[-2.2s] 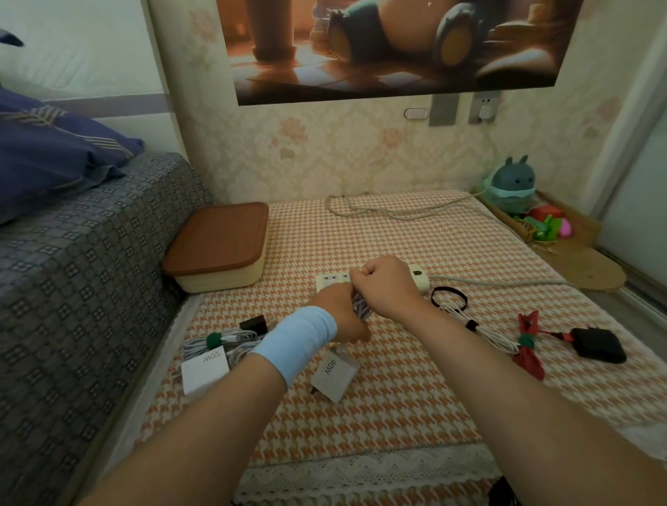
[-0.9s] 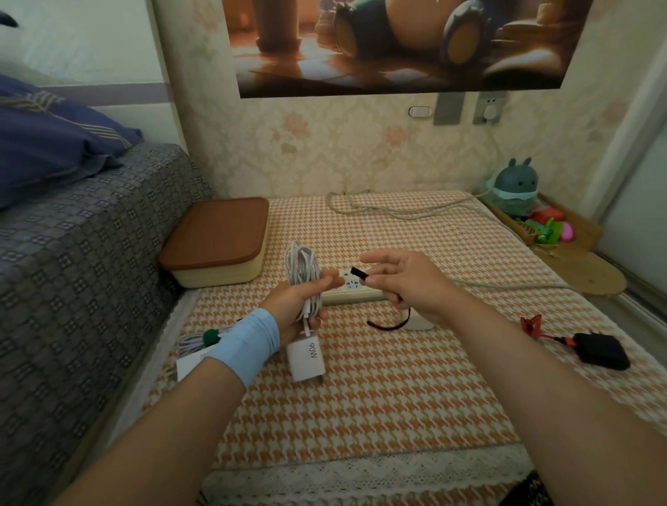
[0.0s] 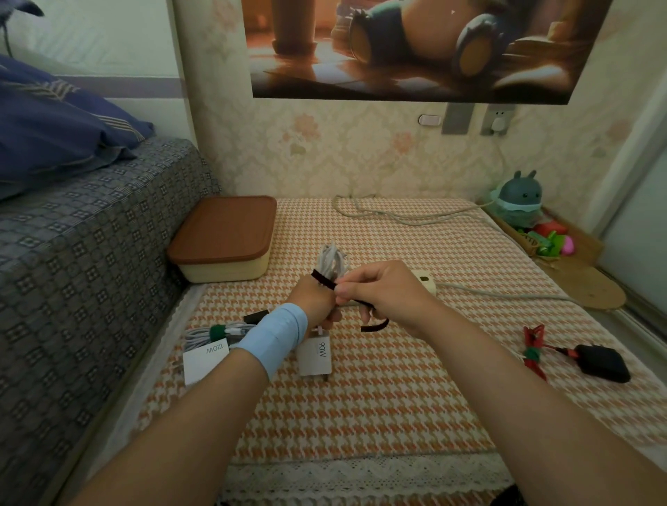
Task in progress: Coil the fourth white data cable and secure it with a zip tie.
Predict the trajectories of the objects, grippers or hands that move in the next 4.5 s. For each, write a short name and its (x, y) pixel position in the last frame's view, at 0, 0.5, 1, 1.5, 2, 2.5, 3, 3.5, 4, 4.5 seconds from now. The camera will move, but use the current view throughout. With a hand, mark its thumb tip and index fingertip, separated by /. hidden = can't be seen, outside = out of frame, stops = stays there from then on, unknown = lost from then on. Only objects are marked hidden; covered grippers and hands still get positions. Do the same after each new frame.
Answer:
white 90W charger with coiled cable: (323, 309) (328, 310) (331, 307) (336, 302) (346, 318) (360, 317) (361, 320) (346, 321) (333, 320) (357, 325)
black cable tie strap: (354, 299) (343, 298) (364, 303) (352, 295) (355, 315) (357, 317) (360, 317) (352, 308) (350, 304) (368, 312)
left hand: (336, 292)/(342, 296) (355, 306)/(352, 303) (336, 275)/(339, 283) (339, 265)/(349, 289) (357, 292)/(337, 310) (356, 290)/(362, 298) (364, 296)/(353, 305) (349, 279)/(336, 298) (341, 283)/(338, 297) (365, 293)/(363, 301)
right hand: (339, 288)/(337, 290) (330, 281)/(342, 297) (347, 280)/(351, 290) (366, 310)/(364, 311) (387, 298)/(366, 303) (363, 298)/(366, 305) (363, 303)/(366, 302) (347, 292)/(347, 299) (348, 285)/(345, 290) (366, 298)/(375, 277)

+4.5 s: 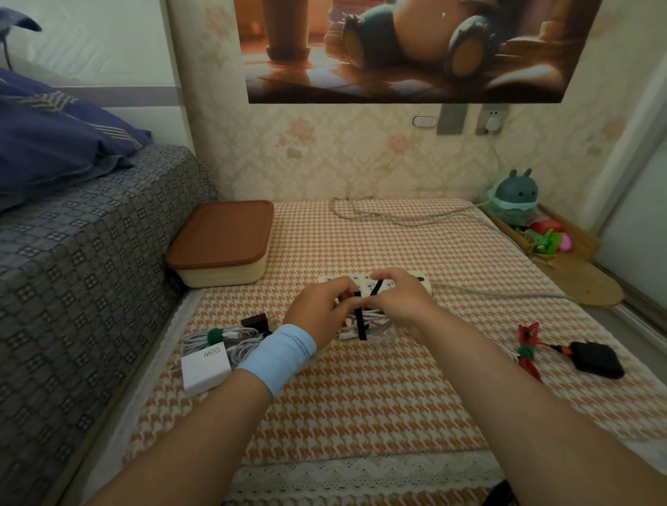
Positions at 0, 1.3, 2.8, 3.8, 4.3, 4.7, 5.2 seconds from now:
white 90W charger with coiled cable: (352, 327) (334, 313) (329, 305) (332, 308) (332, 312) (335, 310) (329, 303)
black cable tie strap: (362, 313) (334, 293) (328, 283) (335, 288) (346, 299) (348, 301) (341, 279)
left hand: (359, 294)/(357, 303) (324, 275)/(320, 288) (319, 270)/(328, 286) (333, 269)/(323, 281) (344, 283)/(345, 285) (349, 287)/(353, 294) (343, 278)/(337, 272)
right hand: (361, 300)/(370, 278) (337, 285)/(335, 290) (344, 294)/(337, 296) (338, 296)/(344, 287) (353, 316)/(352, 296) (345, 309)/(362, 280) (337, 283)/(335, 277)

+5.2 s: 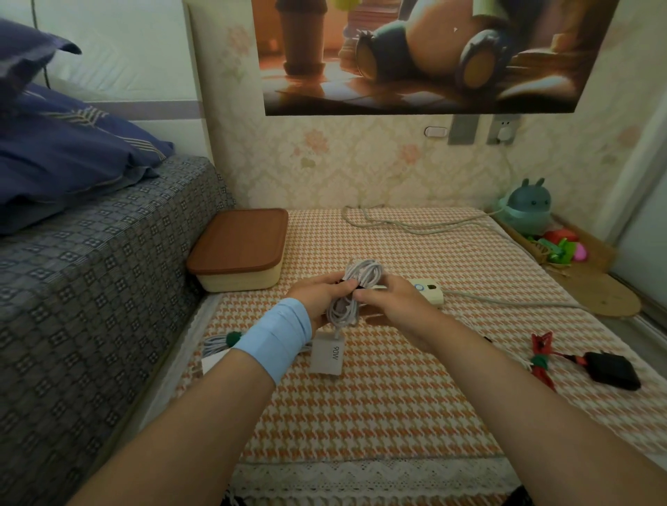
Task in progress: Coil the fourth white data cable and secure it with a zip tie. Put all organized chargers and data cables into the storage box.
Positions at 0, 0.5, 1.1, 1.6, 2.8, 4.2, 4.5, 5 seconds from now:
white 90W charger with coiled cable: (344, 309) (334, 298) (336, 378) (335, 393) stops
black cable tie strap: (356, 286) (336, 276) (307, 377) (306, 397) stops
brown box lid: (241, 240) (241, 240) (241, 240) (241, 240) (289, 244) (300, 222) (331, 230) (407, 266)
cream storage box: (241, 269) (241, 269) (241, 269) (241, 269) (296, 271) (303, 267) (308, 267) (310, 254)
left hand: (357, 285)/(351, 279) (328, 276)/(311, 272) (302, 387)/(303, 347) (287, 314)/(287, 307) (259, 268)/(253, 261) (267, 274)/(242, 244) (268, 246)/(266, 225) (353, 257)/(340, 246)
right hand: (351, 290)/(350, 284) (321, 326)/(327, 316) (342, 379)/(339, 357) (318, 313)/(295, 312) (275, 292)/(277, 275) (289, 246)/(280, 235) (310, 250)/(299, 240) (386, 281)/(353, 248)

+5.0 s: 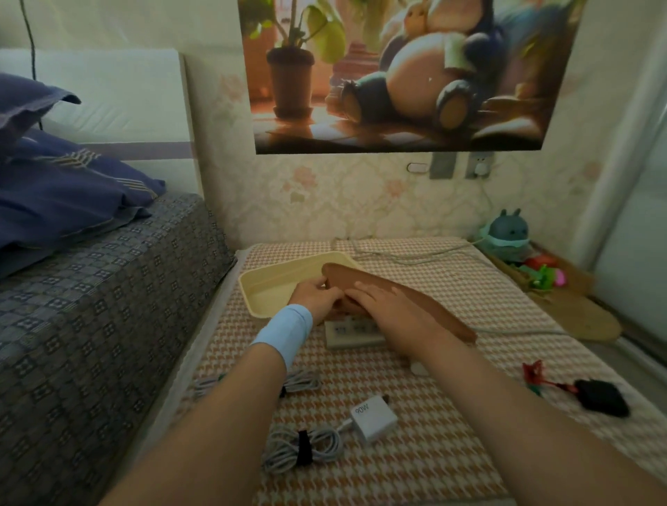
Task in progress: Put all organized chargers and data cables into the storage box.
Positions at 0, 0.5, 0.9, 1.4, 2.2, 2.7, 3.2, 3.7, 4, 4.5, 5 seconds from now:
white 90W charger with coiled cable: (327, 436) (327, 436) (327, 436) (327, 436) (327, 436) (329, 412) (343, 389) (340, 327) (338, 278) (337, 295) (326, 295)
black cable tie strap: (304, 448) (304, 448) (304, 448) (304, 448) (304, 448) (313, 420) (321, 397) (317, 331) (316, 281) (316, 287) (315, 294)
brown box lid: (400, 300) (491, 321) (495, 328) (486, 329) stops
cream storage box: (300, 285) (300, 285) (307, 291) (338, 287) (346, 286) stops
left hand: (347, 292)/(333, 281) (390, 312)/(380, 289) (342, 314)/(334, 289) (339, 302)/(343, 285) (339, 377)/(331, 371) (309, 423)/(306, 409) (325, 377)/(337, 364) (315, 338)/(324, 323) (310, 284)/(325, 281) (317, 291)/(322, 303) (306, 292)/(306, 306)
right hand: (380, 316)/(347, 284) (438, 335)/(417, 303) (389, 312)/(387, 281) (384, 303)/(367, 293) (344, 413)/(325, 392) (372, 422)/(357, 385) (379, 376)/(368, 361) (374, 331)/(360, 304) (369, 286)/(360, 265) (358, 291)/(352, 297) (350, 294)/(367, 313)

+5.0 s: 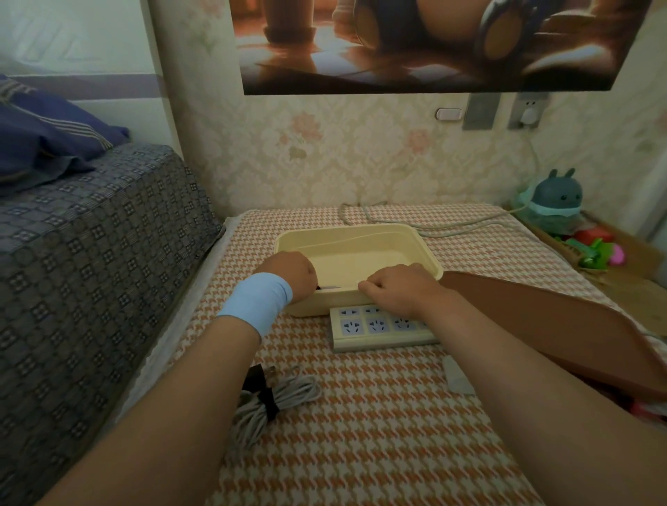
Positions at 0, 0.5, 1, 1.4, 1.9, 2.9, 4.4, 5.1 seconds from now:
white 90W charger with coiled cable: (331, 288) (318, 301) (318, 301) hidden hidden hidden hidden hidden
white 120W charger with coiled cable: (268, 404) (268, 404) (268, 404) (289, 415) (318, 419) (360, 405) (344, 273) (340, 275)
left hand: (304, 275)/(304, 294) (298, 283)/(304, 266) (230, 419)/(227, 374) (290, 470)/(293, 389) (327, 463)/(318, 409) (322, 444)/(335, 393) (331, 262)/(325, 274) (277, 302)/(288, 299)
right hand: (363, 278)/(386, 304) (335, 287)/(321, 267) (294, 422)/(277, 382) (326, 394)/(316, 388) (360, 348)/(369, 321) (395, 461)/(382, 381) (368, 270)/(352, 261) (314, 299)/(293, 311)

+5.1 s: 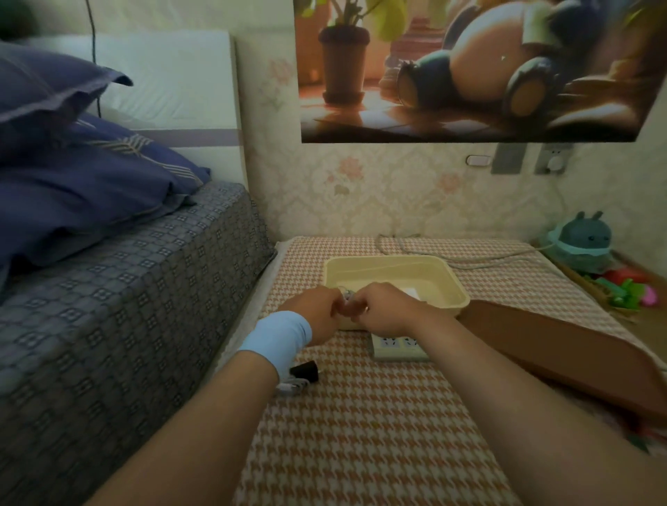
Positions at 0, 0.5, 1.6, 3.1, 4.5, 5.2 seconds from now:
black charger with green-tied white cable: (296, 380) (298, 386) (376, 276) (390, 288) stops
rounded white charger with coiled cable: (557, 418) (557, 418) (557, 418) (557, 418) (432, 364) (401, 267)
left hand: (332, 313)/(340, 312) (298, 392)/(291, 392) (358, 275)/(359, 263) (478, 350)/(472, 346) (433, 344)/(428, 346) (382, 259)/(362, 246)
right hand: (361, 313)/(344, 322) (310, 394)/(300, 376) (394, 285)/(385, 264) (491, 352)/(485, 364) (442, 326)/(457, 298) (422, 285)/(419, 266)

